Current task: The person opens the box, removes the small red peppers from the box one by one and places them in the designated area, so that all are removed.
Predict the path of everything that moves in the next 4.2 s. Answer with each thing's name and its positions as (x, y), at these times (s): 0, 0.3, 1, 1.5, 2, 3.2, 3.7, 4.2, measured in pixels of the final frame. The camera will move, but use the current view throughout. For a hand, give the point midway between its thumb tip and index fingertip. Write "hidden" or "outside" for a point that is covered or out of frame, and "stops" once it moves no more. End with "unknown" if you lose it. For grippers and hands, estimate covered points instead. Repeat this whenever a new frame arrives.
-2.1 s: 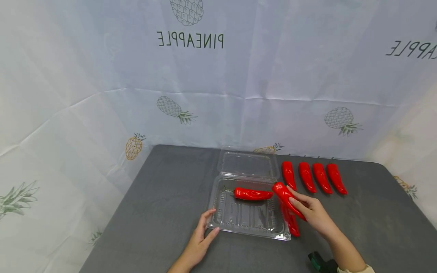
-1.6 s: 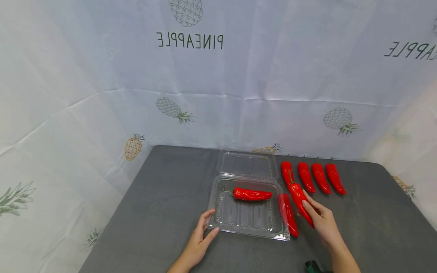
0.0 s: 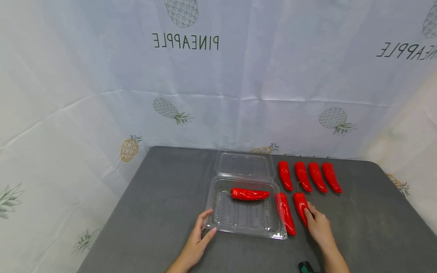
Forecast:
red chili pepper: (302, 210) (302, 210) (304, 214) (302, 219) stops
red chili pepper: (250, 195) (250, 195) (250, 195) (250, 195) (250, 195) (245, 195) (241, 198) (238, 196)
right hand: (311, 208) (309, 207) (310, 200) (293, 184) (272, 177) (243, 195) (245, 203) (237, 201)

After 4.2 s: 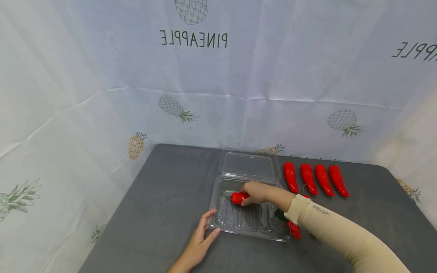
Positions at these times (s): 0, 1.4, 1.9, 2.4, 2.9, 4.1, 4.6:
red chili pepper: (243, 199) (249, 196) (256, 197) (265, 198) (278, 197) (320, 201) (333, 206)
right hand: (242, 203) (245, 194) (253, 194) (263, 195) (277, 193) (323, 195) (340, 201)

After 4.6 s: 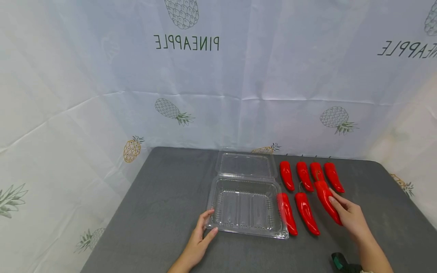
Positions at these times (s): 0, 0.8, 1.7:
red chili pepper: (327, 202) (326, 212) hidden
right hand: (333, 196) (332, 205) unknown

